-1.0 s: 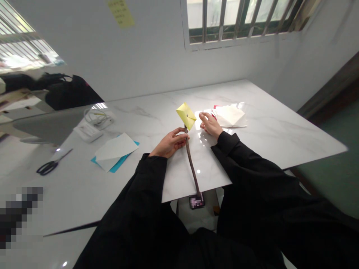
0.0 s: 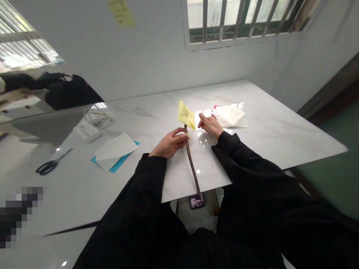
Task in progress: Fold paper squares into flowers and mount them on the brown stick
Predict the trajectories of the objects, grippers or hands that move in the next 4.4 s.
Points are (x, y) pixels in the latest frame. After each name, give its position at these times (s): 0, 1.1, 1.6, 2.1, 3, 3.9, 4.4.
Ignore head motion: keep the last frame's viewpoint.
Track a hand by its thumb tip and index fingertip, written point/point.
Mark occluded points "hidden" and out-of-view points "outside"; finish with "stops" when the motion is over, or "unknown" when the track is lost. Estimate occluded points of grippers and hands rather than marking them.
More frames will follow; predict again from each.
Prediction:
brown stick: (192, 164) (191, 165) (191, 164) (191, 165) (192, 142) (193, 147) (197, 150)
yellow paper square: (186, 116) (188, 117) (188, 116) (189, 116) (163, 109) (164, 119) (165, 121)
small dark pin: (187, 115) (190, 116) (188, 116) (190, 116) (164, 110) (165, 119) (166, 121)
left hand: (189, 135)/(187, 133) (190, 137)/(189, 135) (189, 135)/(187, 133) (190, 137)/(188, 134) (179, 126)/(175, 125) (163, 121)/(163, 121) (163, 120)/(162, 120)
right hand: (198, 110)/(197, 125) (194, 119)/(193, 116) (197, 110)/(199, 122) unknown

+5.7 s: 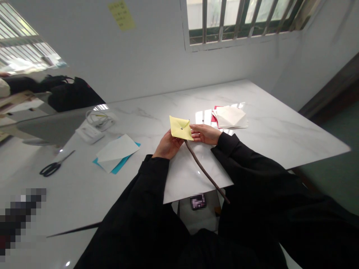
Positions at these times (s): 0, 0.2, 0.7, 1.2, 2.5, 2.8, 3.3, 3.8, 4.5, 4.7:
brown stick: (204, 170) (203, 172) (200, 177) (199, 179) (188, 161) (188, 163) stops
yellow paper square: (181, 129) (183, 128) (186, 130) (185, 131) (188, 125) (189, 125) (196, 123) (193, 127) (192, 129) (192, 130)
small dark pin: (182, 129) (183, 128) (186, 130) (186, 131) (190, 124) (191, 124) (196, 123) (192, 127) (191, 129) (190, 130)
left hand: (180, 127)/(181, 122) (182, 128)/(184, 124) (184, 129)/(186, 126) (184, 130)/(186, 127) (171, 131)/(168, 127) (171, 131)/(170, 127) (180, 128)/(181, 123) (187, 134)/(189, 129) stops
right hand: (187, 125)/(187, 129) (186, 127)/(185, 129) (186, 131)/(185, 129) (187, 132)/(184, 130) (191, 127)/(190, 123) (192, 128)/(191, 124) (195, 124)/(194, 120) (192, 127)/(191, 124) (191, 129)/(190, 127) (191, 131)/(190, 128)

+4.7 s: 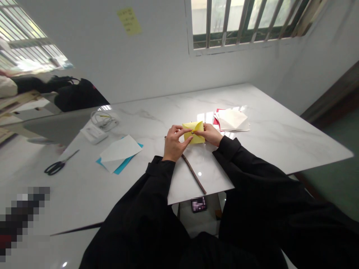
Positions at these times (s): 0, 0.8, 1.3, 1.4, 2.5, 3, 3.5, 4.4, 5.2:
left hand: (191, 136)/(191, 130) (191, 137)/(191, 134) (192, 136)/(190, 135) (192, 136)/(189, 135) (187, 134)/(175, 118) (184, 133)/(172, 116) (186, 133)/(176, 117) (187, 134)/(178, 119) (190, 137)/(184, 123)
right hand: (193, 133)/(192, 130) (189, 135)/(188, 133) (191, 135)/(190, 133) (192, 135)/(191, 133) (192, 129)/(196, 116) (191, 127)/(191, 127) (191, 129)/(191, 131) (190, 133)/(191, 133) (191, 135)/(190, 128)

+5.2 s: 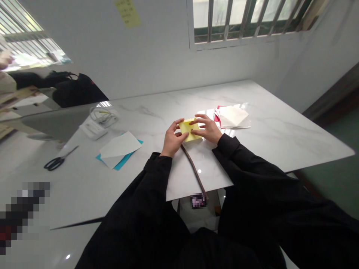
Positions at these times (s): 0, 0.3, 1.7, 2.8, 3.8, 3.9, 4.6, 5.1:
yellow paper square: (190, 130) (191, 130) (190, 129) (181, 124) (185, 128) (185, 128) (184, 126) (185, 121)
small dark pin: (191, 132) (191, 131) (191, 127) (200, 125) hidden hidden hidden hidden
left hand: (190, 133)/(184, 120) (190, 133)/(181, 117) (188, 131)/(183, 120) (176, 125)/(171, 119) (185, 128)/(178, 118) (186, 129)/(178, 118) (184, 128)/(171, 112) (176, 122)/(174, 120)
right hand: (191, 132)/(190, 124) (192, 131)/(190, 129) (191, 128)/(192, 128) (203, 124)/(203, 125) (191, 127)/(192, 126) (192, 125)/(193, 125) (187, 135)/(193, 107) (193, 120)/(193, 126)

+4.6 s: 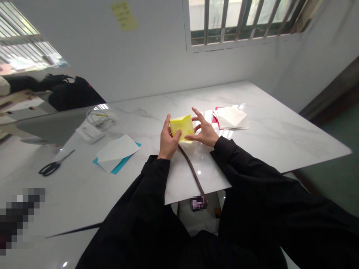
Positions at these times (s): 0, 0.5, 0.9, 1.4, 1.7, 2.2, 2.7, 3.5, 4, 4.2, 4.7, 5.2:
yellow paper square: (182, 128) (183, 123) (180, 127) (181, 119) (185, 119) (186, 125) (187, 124) (179, 125) (29, 106) (110, 148) (108, 148) (106, 151)
left hand: (182, 130)/(169, 114) (174, 124)/(172, 122) (171, 126)/(169, 122) (181, 129)/(176, 117) (177, 127)/(174, 125) (171, 125)/(172, 129) (168, 120)/(172, 130) (174, 126)/(177, 121) (68, 129)/(17, 107) (119, 152)/(116, 140) (127, 152)/(124, 143) (127, 150)/(125, 141)
right hand: (185, 138)/(191, 109) (191, 122)/(192, 128) (184, 135)/(188, 140) (189, 126)/(190, 124) (189, 128)/(191, 121) (193, 119)/(193, 116) (196, 114)/(196, 119) (190, 123)/(192, 125) (187, 129)/(188, 132) (189, 127)/(190, 130) stops

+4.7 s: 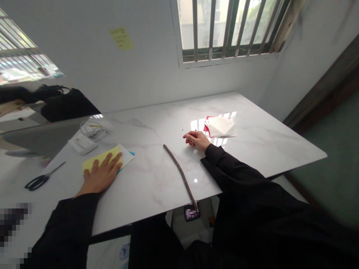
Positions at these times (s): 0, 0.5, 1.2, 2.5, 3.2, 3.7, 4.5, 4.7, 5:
creased white paper square: (222, 126) (222, 126) (222, 126) (220, 124) (176, 140) (184, 131) (167, 142) (169, 138) (172, 139)
left hand: (121, 163)/(119, 154) (122, 161)/(119, 152) (156, 131)/(161, 127) (157, 137)/(162, 136) (160, 130)/(166, 128) (158, 129)/(165, 130) (163, 133)/(165, 126) (155, 128)/(168, 126) (165, 135)/(168, 128)
right hand: (184, 136)/(184, 139) (184, 136)/(184, 138) (184, 139)/(185, 142) (215, 128)/(215, 128) (185, 128)/(186, 127) (192, 125)/(190, 124) (179, 135)/(182, 135) (181, 134)/(183, 135) (181, 133)/(184, 134)

